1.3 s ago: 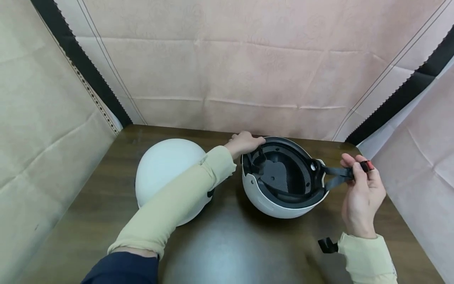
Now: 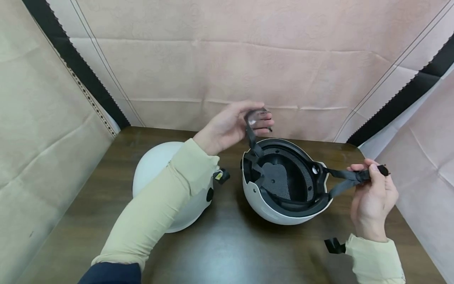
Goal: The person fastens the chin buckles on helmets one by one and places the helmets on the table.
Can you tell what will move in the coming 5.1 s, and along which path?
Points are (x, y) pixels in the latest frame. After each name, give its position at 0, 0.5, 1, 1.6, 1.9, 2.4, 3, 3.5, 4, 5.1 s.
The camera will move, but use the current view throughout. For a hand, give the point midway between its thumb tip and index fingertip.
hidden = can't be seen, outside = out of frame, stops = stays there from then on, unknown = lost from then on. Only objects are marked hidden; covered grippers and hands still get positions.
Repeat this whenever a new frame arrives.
left hand: (263, 108) (264, 124) (273, 138) (284, 155) (290, 156) (291, 158) (294, 162) (273, 146) (253, 154) (248, 162)
right hand: (368, 162) (354, 157) (340, 153) (305, 162) (302, 162) (303, 163) (298, 171) (301, 166) (325, 165) (317, 174)

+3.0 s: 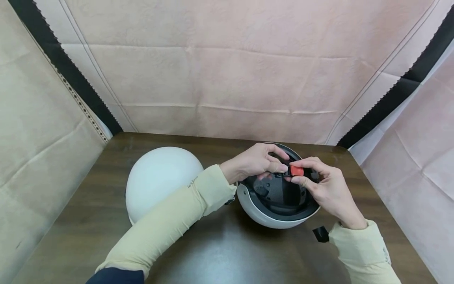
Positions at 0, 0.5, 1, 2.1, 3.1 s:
white helmet with chin strap: (279, 186) (278, 186) (279, 187) (279, 186) (281, 170)
left hand: (286, 165) (266, 149) (247, 157) (242, 165) (244, 150)
right hand: (291, 173) (293, 168) (316, 167) (309, 175) unknown

